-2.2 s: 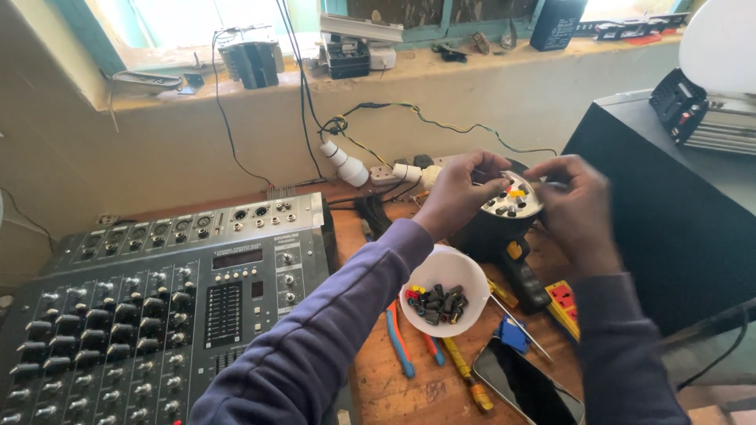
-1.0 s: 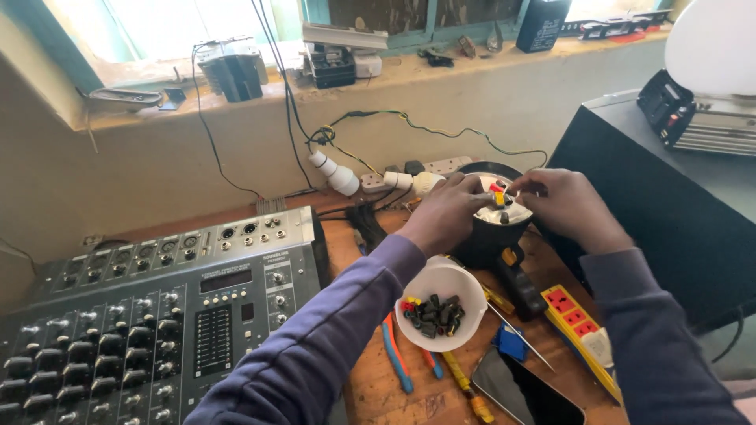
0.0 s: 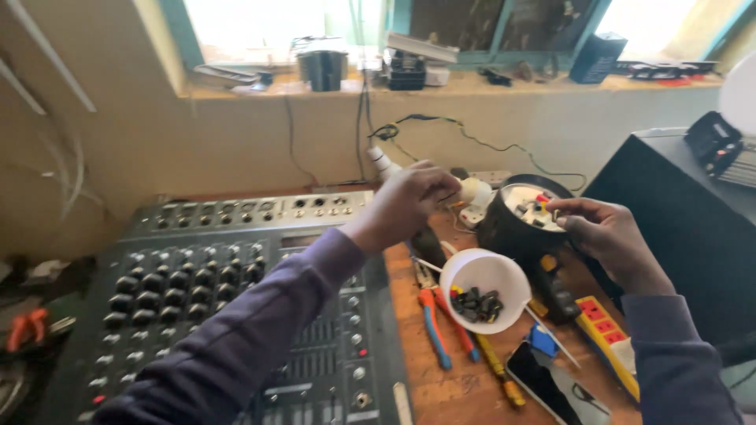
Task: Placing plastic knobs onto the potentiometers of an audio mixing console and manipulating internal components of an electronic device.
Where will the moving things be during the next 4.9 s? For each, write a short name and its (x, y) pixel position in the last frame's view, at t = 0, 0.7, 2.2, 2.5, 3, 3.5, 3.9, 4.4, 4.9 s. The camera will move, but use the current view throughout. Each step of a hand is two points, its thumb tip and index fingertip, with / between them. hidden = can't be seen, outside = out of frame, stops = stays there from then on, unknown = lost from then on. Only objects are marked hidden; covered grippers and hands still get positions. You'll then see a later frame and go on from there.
left hand: (453, 192)/(459, 193) (385, 231)/(392, 216) (391, 235)/(400, 221) stops
right hand: (559, 222)/(548, 211) (509, 238)/(509, 224) (562, 197)/(561, 216) (560, 204)/(559, 208) (561, 212)/(562, 201) (570, 211)/(567, 199) (532, 201)/(537, 196) (548, 209)/(550, 198) (548, 209)/(551, 199)

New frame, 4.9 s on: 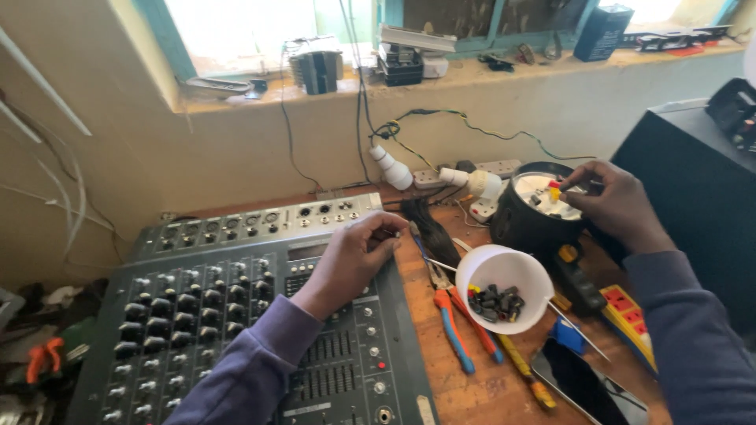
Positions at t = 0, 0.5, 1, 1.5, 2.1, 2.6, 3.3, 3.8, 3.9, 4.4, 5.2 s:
small black mixer knob: (397, 234) (398, 234) (398, 233) (328, 245) (216, 285) (211, 300) (231, 315) (245, 317) (248, 317) (249, 321) hidden
small black mixer knob: hidden hidden (578, 195) (465, 234) (248, 289) (242, 298) (258, 276) (287, 256) (295, 251) (430, 236) (533, 290)
left hand: (400, 241)/(408, 229) (398, 241)/(406, 228) (400, 242)/(408, 230) (327, 251)/(331, 242) (213, 291)/(210, 271) (213, 308)/(214, 293) (238, 320)/(240, 308) (252, 318)/(249, 314) (254, 317)/(249, 315) (252, 319)/(255, 315) (354, 289)/(368, 280)
right hand: (564, 198)/(566, 187) (563, 197)/(566, 180) (583, 192)/(575, 183) (478, 236)/(490, 205) (253, 290)/(257, 277) (252, 308)/(243, 280) (261, 278)/(267, 250) (288, 258)/(300, 230) (297, 254)/(311, 225) (442, 242)/(454, 214) (537, 295)/(535, 285)

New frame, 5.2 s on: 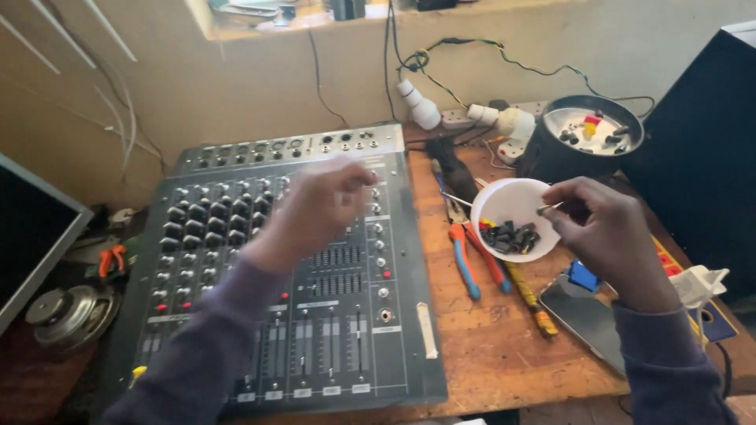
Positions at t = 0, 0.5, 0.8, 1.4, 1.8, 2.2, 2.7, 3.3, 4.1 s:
white plastic bowl: (515, 220) (516, 216) (529, 213) (535, 213) (538, 210) (535, 206) (532, 204) (529, 215) (535, 206)
left hand: (363, 193)/(376, 185) (490, 213)/(496, 179) (498, 221)/(520, 183) (503, 211)/(519, 185) (502, 209)/(516, 182) (501, 207)/(513, 180) (499, 206)/(506, 183) (501, 211)/(513, 185) (505, 208)/(509, 192)
right hand: (547, 215)/(547, 204) (527, 213)/(519, 209) (537, 231)/(525, 217) (515, 242)/(496, 223) (506, 238)/(493, 232) (498, 243)/(499, 240) (485, 235)/(495, 228) (528, 234)/(516, 229) (511, 246)/(516, 222)

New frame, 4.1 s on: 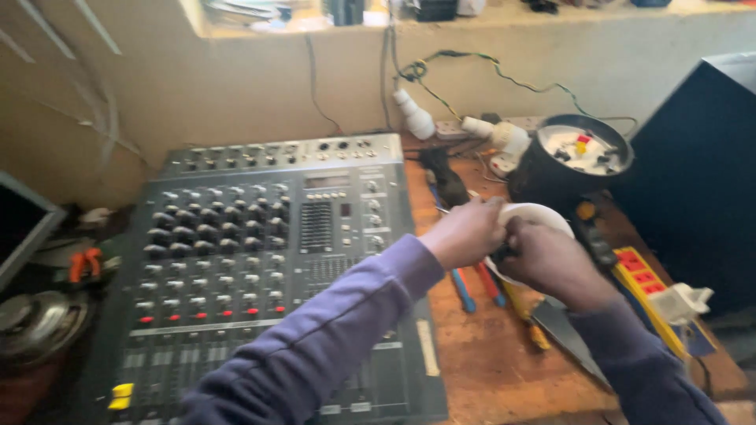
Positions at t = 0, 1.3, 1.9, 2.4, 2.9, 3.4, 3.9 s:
white plastic bowl: (529, 224) (470, 252) (516, 239) (449, 207) (412, 187) (405, 187) (488, 197)
pile of black and coloured knobs: (506, 259) (506, 259) (508, 259) (451, 219) (417, 196) (415, 195) (486, 217)
left hand: (499, 225)/(502, 209) (293, 218)/(299, 216) (388, 234)/(394, 227) (421, 233)/(409, 167) (380, 207)/(377, 148) (373, 202)/(376, 139) (439, 201)/(457, 161)
right hand: (503, 262)/(508, 239) (311, 217)/(317, 188) (590, 239)/(590, 215) (512, 198)/(510, 176) (471, 179)/(474, 153) (465, 175)/(471, 146) (528, 191)/(567, 146)

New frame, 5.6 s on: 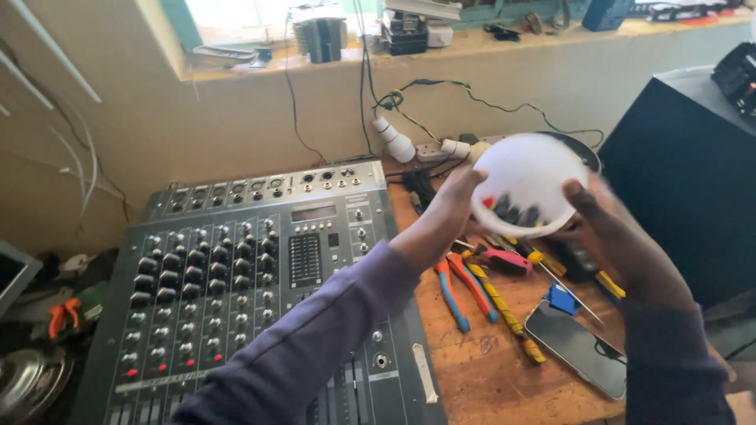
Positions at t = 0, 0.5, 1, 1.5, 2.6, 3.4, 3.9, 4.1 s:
white plastic bowl: (528, 185) (608, 132) (591, 122) (593, 123) (504, 271) stops
pile of black and coloured knobs: (515, 211) (602, 150) (571, 154) (559, 168) (568, 160) stops
left hand: (482, 172)/(489, 174) (510, 181)/(523, 165) (505, 184)/(527, 176) (511, 189)/(527, 175) (530, 158)/(526, 160) (542, 170)/(546, 160) (559, 180)/(559, 180) (560, 170)/(563, 176)
right hand: (571, 189)/(549, 159) (620, 130)/(663, 121) (582, 138)/(646, 108) (580, 152)/(648, 107) (544, 242)/(535, 243) (579, 179)/(578, 167) (592, 177)/(589, 173) (591, 177)/(588, 172)

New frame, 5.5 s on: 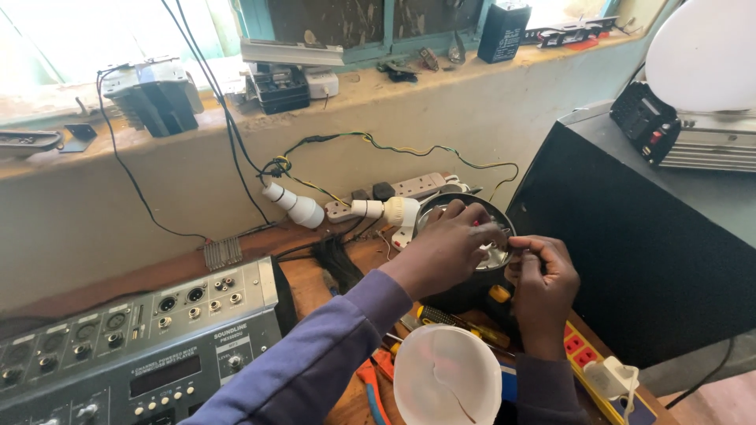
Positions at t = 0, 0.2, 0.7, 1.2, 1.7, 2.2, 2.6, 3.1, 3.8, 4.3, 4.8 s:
left hand: (486, 256)/(498, 243) (484, 250)/(490, 227) (493, 243)/(495, 247) (470, 237)/(480, 230) (462, 224)/(466, 215) (463, 224)/(462, 213) (461, 223)/(459, 214) (432, 209)/(447, 204) (438, 232)/(439, 231) (438, 229)/(435, 229) (453, 213)/(445, 206)
right hand: (529, 260)/(509, 245) (526, 261)/(508, 246) (527, 255)/(515, 236) (531, 260)/(516, 223) (496, 259)/(500, 226) (506, 234)/(500, 228) (499, 233)/(491, 230) (503, 235)/(491, 228) (491, 244)/(493, 235) (483, 236)/(486, 240) (514, 231)/(496, 216)

